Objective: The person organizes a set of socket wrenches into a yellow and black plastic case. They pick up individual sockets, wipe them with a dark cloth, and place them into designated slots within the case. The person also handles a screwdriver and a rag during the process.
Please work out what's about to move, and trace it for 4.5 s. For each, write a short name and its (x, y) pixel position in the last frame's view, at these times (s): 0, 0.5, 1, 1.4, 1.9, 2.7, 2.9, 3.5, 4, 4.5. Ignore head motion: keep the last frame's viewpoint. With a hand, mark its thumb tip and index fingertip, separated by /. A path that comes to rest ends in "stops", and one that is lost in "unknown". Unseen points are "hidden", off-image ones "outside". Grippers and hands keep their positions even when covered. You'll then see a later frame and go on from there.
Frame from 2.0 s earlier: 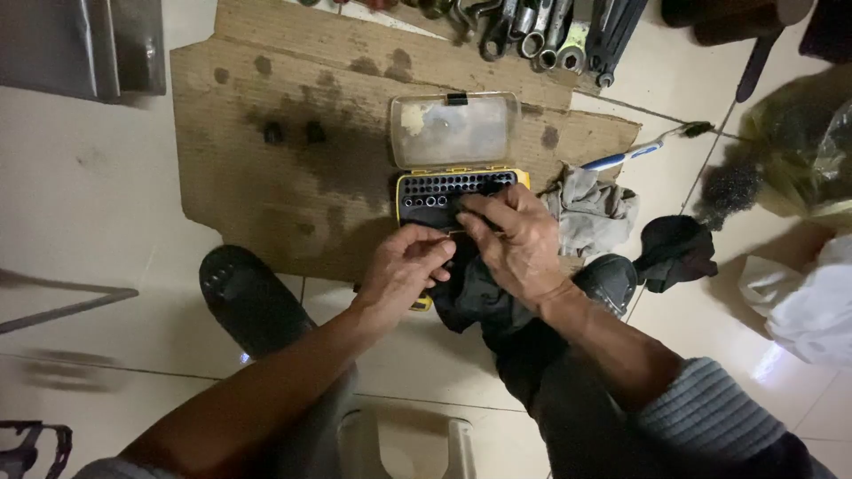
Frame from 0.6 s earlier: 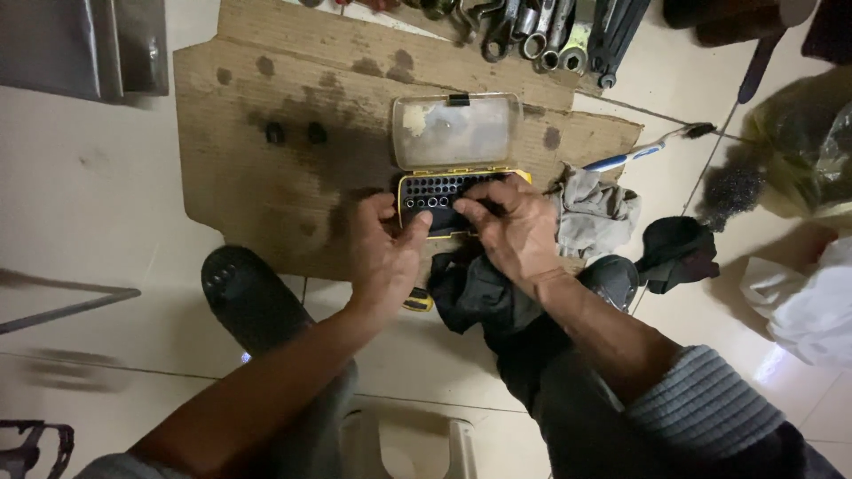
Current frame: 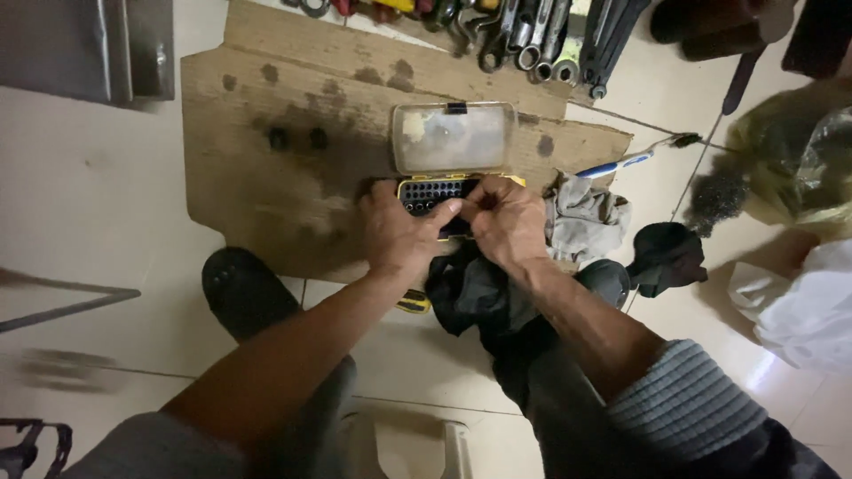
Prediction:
dark wiping cloth: (475, 293) (475, 293) (477, 290) (478, 284) (455, 271) (459, 288) (458, 289) (480, 283) stops
left hand: (456, 204)/(394, 189) (447, 206)/(395, 192) (442, 201)/(395, 185) (477, 258)/(463, 253) (431, 231)/(419, 257) (445, 261)/(441, 263) (454, 254)/(434, 268) (432, 197)/(424, 188) (429, 195)/(419, 199) (428, 196)/(419, 199)
right hand: (461, 204)/(464, 204) (461, 207)/(473, 207) (513, 295)/(519, 273) (487, 247)/(487, 243) (464, 221)/(457, 232) (469, 289)/(449, 274) (476, 278)/(469, 261) (508, 224)/(516, 220) (505, 199)/(510, 196) (499, 194)/(508, 193)

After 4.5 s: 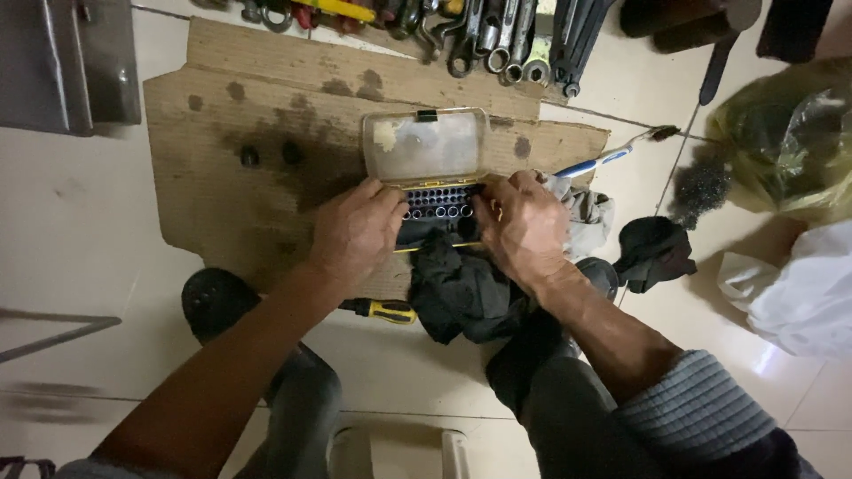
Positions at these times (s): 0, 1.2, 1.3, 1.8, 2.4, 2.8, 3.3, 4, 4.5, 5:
yellow and black socket case with clear lid: (435, 197) (429, 196) (431, 197) (433, 197) (437, 197) (436, 195) (432, 197) (452, 194) (459, 194) (460, 195)
left hand: (405, 205)/(397, 209) (404, 203)/(402, 210) (406, 207)/(401, 210) (405, 206)/(399, 207) (406, 207)/(403, 203) (404, 203)/(404, 200) (405, 207)/(394, 211) (447, 188)/(447, 185) (453, 183)/(446, 183) (454, 181)/(449, 181)
right hand: (476, 199)/(485, 197) (457, 201)/(470, 200) (454, 201)/(468, 201) (468, 216)/(476, 210) (493, 195)/(496, 190) (481, 205)/(485, 201) (468, 208)/(472, 202) (500, 214)/(501, 213) (506, 218)/(509, 216) (507, 219)/(510, 215)

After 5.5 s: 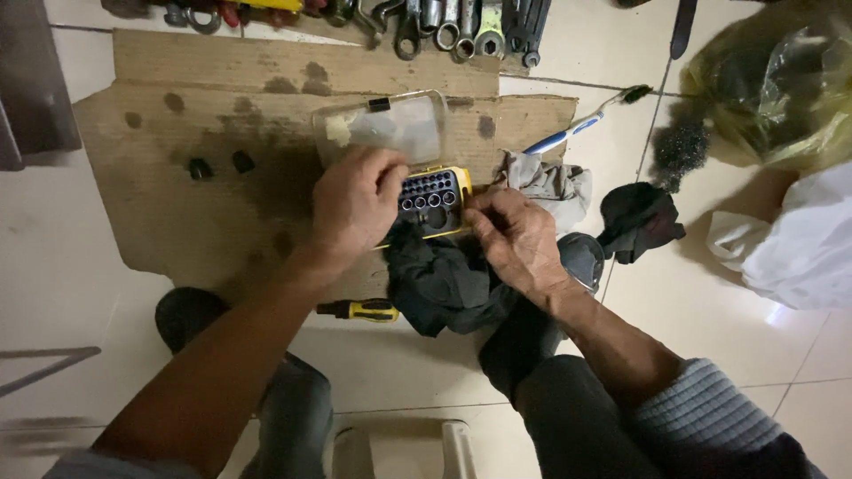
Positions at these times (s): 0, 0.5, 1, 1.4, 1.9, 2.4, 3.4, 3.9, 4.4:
left hand: (403, 170)/(400, 162) (401, 192)/(392, 192) (410, 190)/(392, 199) (396, 186)/(389, 184) (399, 181)/(395, 177) (407, 180)/(394, 185) (395, 195)/(389, 195) (388, 185)/(383, 180) (399, 181)/(393, 175)

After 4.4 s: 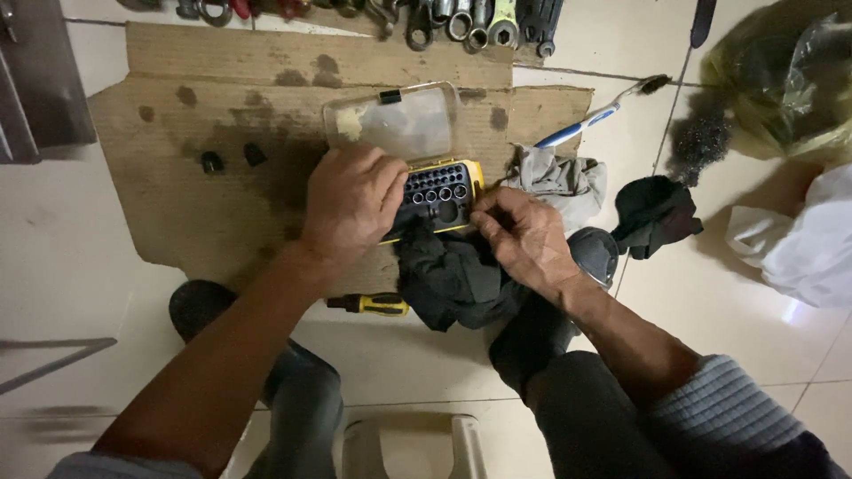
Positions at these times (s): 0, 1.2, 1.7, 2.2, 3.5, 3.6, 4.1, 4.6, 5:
left hand: (409, 174)/(403, 168) (403, 173)/(397, 169) (405, 180)/(401, 177) (410, 179)/(398, 181) (390, 189)/(395, 180) (390, 178)/(391, 167) (400, 178)/(398, 169) (395, 182)/(390, 177) (387, 179)/(397, 175)

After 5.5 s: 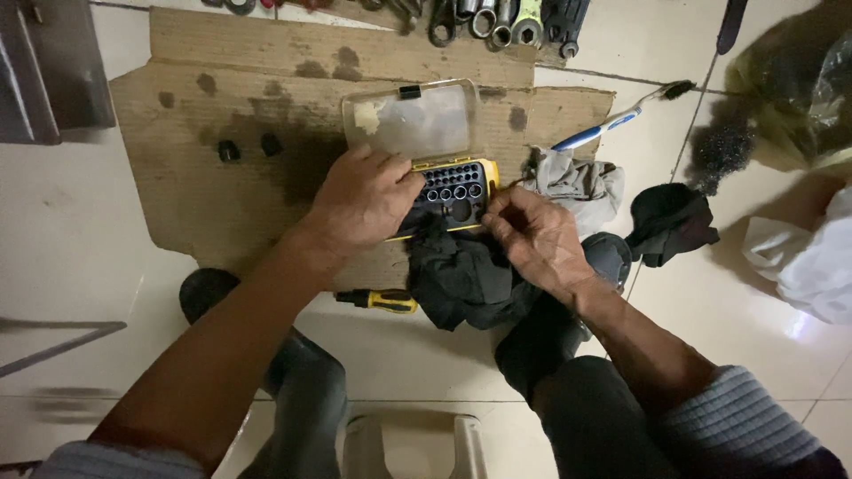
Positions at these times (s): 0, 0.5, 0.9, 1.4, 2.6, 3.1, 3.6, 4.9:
left hand: (413, 184)/(410, 185) (409, 182)/(399, 198) (394, 176)/(386, 172) (401, 177)/(391, 174) (405, 189)/(393, 195) (407, 190)/(393, 200) (403, 195)/(390, 204) (401, 194)/(386, 196)

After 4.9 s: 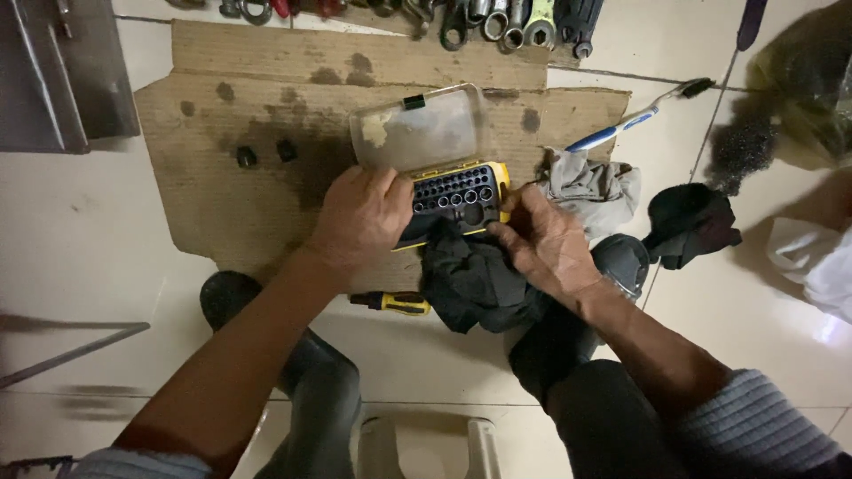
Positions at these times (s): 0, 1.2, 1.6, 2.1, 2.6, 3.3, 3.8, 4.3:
yellow and black socket case with clear lid: (434, 186) (446, 182) (459, 180) (473, 180) (439, 176) (434, 187) stops
dark wiping cloth: (474, 279) (474, 279) (474, 279) (474, 279) (474, 279) (470, 276) (495, 287) (503, 292)
left hand: (413, 196)/(398, 198) (442, 183)/(441, 171) (459, 178)/(457, 165) (474, 178)/(471, 173) (482, 181)/(473, 183) (418, 206)/(406, 194) (474, 294)/(486, 281) (482, 283)/(488, 285)
right hand: (493, 227)/(507, 212) (492, 228)/(505, 216) (490, 228)/(505, 214) (494, 226)/(506, 212) (496, 226)/(505, 212) (481, 303)/(496, 255) (473, 327)/(473, 262) (487, 296)/(488, 263)

